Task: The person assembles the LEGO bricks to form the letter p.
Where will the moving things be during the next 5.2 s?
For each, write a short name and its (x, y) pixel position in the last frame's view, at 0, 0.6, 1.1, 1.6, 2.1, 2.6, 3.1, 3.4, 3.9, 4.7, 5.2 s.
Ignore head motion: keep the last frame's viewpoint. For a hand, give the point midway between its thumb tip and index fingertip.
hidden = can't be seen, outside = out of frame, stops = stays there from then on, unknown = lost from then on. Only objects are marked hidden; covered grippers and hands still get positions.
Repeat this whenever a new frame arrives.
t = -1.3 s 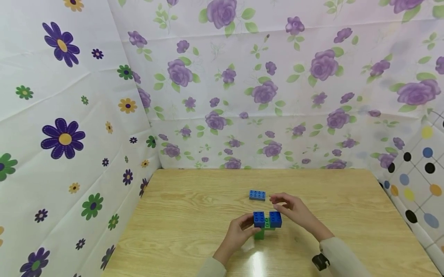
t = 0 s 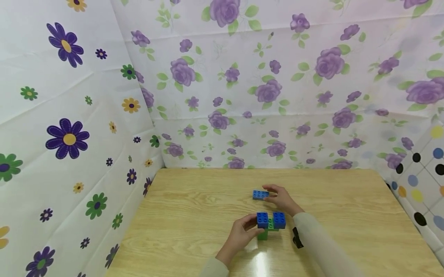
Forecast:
light blue 2x4 LEGO brick: (261, 195) (261, 195) (264, 194) (266, 192) (269, 194) (269, 197) (268, 202) (267, 205) (268, 211) (268, 216) (268, 216)
right hand: (260, 190) (260, 193) (262, 192) (265, 189) (268, 191) (269, 193) (269, 198) (269, 200) (269, 207) (268, 211) (267, 215)

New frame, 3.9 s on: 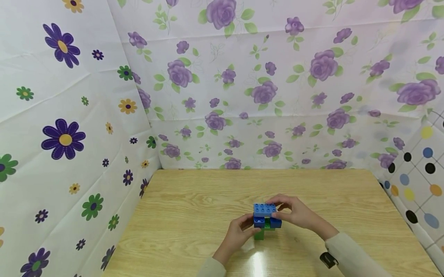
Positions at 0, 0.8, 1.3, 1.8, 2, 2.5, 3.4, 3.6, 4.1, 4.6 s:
right hand: (265, 206) (265, 210) (263, 214) (263, 216) (265, 217) (263, 216) (262, 216) (264, 216) (273, 214) (274, 217)

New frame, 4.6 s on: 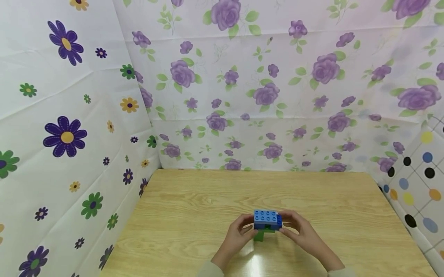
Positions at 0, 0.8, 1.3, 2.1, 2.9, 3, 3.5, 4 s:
light blue 2x4 LEGO brick: (266, 217) (261, 211) (260, 208) (261, 204) (258, 205) stops
green and dark blue LEGO assembly: (264, 229) (261, 226) (261, 226) (260, 225) stops
right hand: (275, 218) (272, 215) (272, 212) (270, 210) (267, 211) stops

